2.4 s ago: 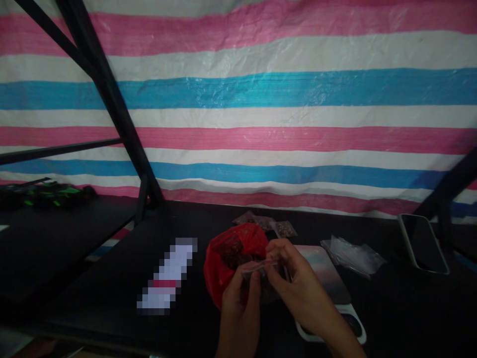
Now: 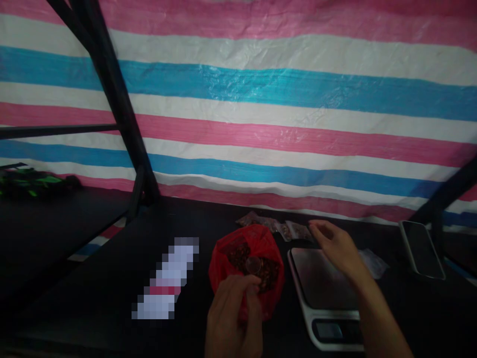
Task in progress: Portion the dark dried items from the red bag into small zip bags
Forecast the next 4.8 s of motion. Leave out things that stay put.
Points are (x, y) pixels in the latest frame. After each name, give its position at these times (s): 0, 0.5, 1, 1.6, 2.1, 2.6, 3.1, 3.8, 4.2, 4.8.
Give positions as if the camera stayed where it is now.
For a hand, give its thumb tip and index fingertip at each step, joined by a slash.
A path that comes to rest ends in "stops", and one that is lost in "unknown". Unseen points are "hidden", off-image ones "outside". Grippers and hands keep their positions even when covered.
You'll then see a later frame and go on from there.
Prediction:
small clear zip bag: hidden (345, 252) (342, 247) (296, 258) (285, 265) (288, 273) (283, 295) (297, 328) (291, 321) (244, 290)
left hand: (249, 286)/(261, 287) (266, 305)/(273, 303) (302, 300)/(305, 294) (282, 263)/(283, 278) (290, 270)/(281, 256) (305, 306)/(279, 253) (298, 309)/(288, 265) (313, 327)/(300, 299) (316, 344)/(298, 294) (243, 276)/(252, 271)
right hand: (313, 224)/(309, 224) (346, 252)/(344, 255) (350, 232)/(342, 241) (294, 270)/(289, 266) (289, 274)/(272, 247) (281, 267)/(273, 246) (292, 292)/(269, 256) (294, 328)/(267, 263) (295, 323)/(271, 269) (270, 260)/(264, 262)

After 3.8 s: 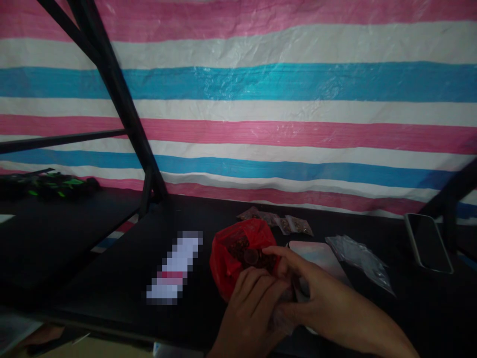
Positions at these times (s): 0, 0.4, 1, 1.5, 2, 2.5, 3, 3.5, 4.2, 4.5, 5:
small clear zip bag: (283, 310) (281, 305) (237, 276) (223, 287) (206, 275) (206, 273) (200, 275) (202, 270) (220, 266) (240, 288) (243, 266)
small clear scoop cup: (251, 256) (251, 256) (245, 258) (240, 259) (240, 262) (244, 263) (250, 265) (250, 262) (251, 257) (254, 265) (257, 246)
red plastic bag of dried items: (241, 256) (241, 256) (241, 256) (241, 256) (241, 256) (236, 274) (239, 273) (237, 269) (238, 260) stops
left hand: (296, 310)/(288, 285) (304, 326)/(290, 282) (235, 264)/(247, 261) (231, 281)/(231, 273) (197, 263)/(217, 265) (192, 262)/(211, 261) (187, 266)/(205, 263) (196, 252)/(207, 259) (227, 259)/(215, 250) (254, 273)/(234, 267) (250, 259)/(242, 245)
right hand: (281, 311)/(260, 253) (283, 307)/(263, 258) (263, 251)/(258, 253) (246, 260)/(245, 256) (251, 262)/(243, 258) (239, 276)/(233, 274) (253, 264)/(251, 263) (245, 259)/(242, 255) (253, 251)/(248, 254) (257, 259)/(253, 261) (261, 241)/(257, 240)

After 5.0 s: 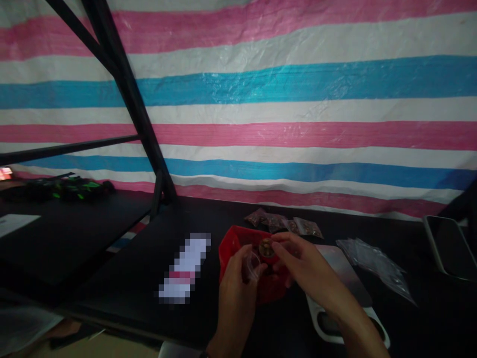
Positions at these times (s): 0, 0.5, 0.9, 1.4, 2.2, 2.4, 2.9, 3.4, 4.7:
small clear zip bag: (252, 267) (256, 263) (251, 260) (238, 256) (219, 263) (213, 265) (241, 266) (253, 264) (224, 284)
small clear scoop cup: (266, 248) (264, 249) (262, 245) (269, 233) (265, 241) (264, 243) (261, 248) (259, 244) (252, 272)
red plastic bag of dried items: (252, 260) (252, 260) (252, 260) (252, 260) (243, 267) (237, 270) (246, 266) stops
left hand: (259, 261)/(251, 246) (265, 268)/(256, 241) (260, 261)/(251, 239) (248, 256)/(233, 239) (227, 250)/(227, 251) (216, 247)/(222, 248) (247, 267)/(232, 246) (261, 263)/(249, 241) (226, 274)/(223, 263)
right hand: (270, 243)/(266, 241) (263, 253)/(259, 237) (262, 252)/(259, 235) (267, 245)/(263, 227) (249, 251)/(245, 250) (242, 255)/(237, 256) (264, 241)/(262, 244) (263, 254)/(257, 237) (258, 262)/(249, 270)

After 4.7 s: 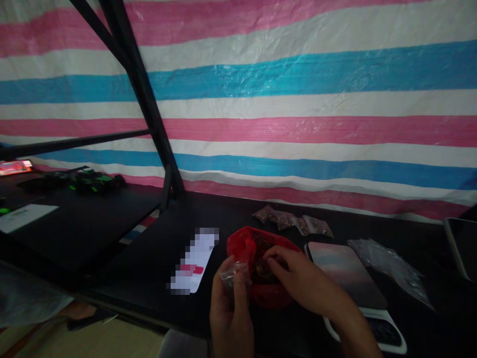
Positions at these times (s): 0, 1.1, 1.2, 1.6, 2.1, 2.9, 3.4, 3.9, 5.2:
small clear zip bag: (234, 278) (238, 277) (239, 295) (241, 294) (242, 278) (257, 272) (231, 271) (227, 274) (241, 274)
small clear scoop cup: (263, 267) hidden hidden hidden (263, 258) (270, 240) hidden hidden (270, 245)
left hand: (237, 268)/(232, 258) (246, 270)/(227, 257) (245, 282)/(227, 270) (235, 270)/(233, 266) (250, 268)/(236, 256) (266, 270)/(250, 252) (242, 258)/(227, 251) (226, 253)/(221, 249) (250, 273)/(233, 253)
right hand: (268, 258)/(259, 266) (271, 257)/(263, 243) (272, 260)/(262, 248) (265, 266)/(259, 264) (268, 252)/(262, 253) (276, 249)/(269, 232) (260, 257)/(254, 251) (255, 256)/(249, 257) (267, 248)/(265, 237)

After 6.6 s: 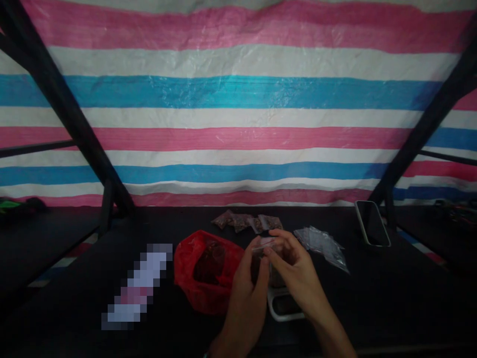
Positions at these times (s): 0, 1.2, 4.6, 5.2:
small clear zip bag: (267, 254) (267, 261) (281, 260) (232, 281)
left hand: (262, 260)/(257, 241) (271, 266)/(265, 247) (261, 298)/(257, 275) (225, 278)/(236, 276)
right hand: (265, 248)/(269, 234) (272, 241)/(280, 239) (293, 247)/(292, 253) (225, 254)/(219, 244)

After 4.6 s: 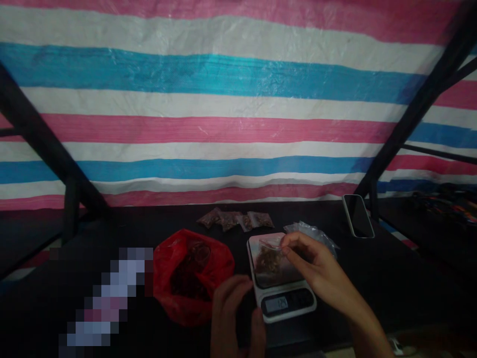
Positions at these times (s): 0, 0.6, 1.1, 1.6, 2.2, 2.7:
small clear zip bag: (269, 260) (217, 285) (203, 277) (202, 281) (214, 279) (219, 276)
left hand: (249, 301)/(244, 277) (208, 284)/(223, 277) (192, 281)/(208, 274) (201, 285)/(211, 276) (215, 291)/(215, 273) (200, 297)/(209, 281)
right hand: (282, 245)/(281, 252) (209, 257)/(202, 246) (191, 252)/(184, 246) (196, 258)/(187, 248) (206, 255)/(215, 238) (225, 259)/(237, 257)

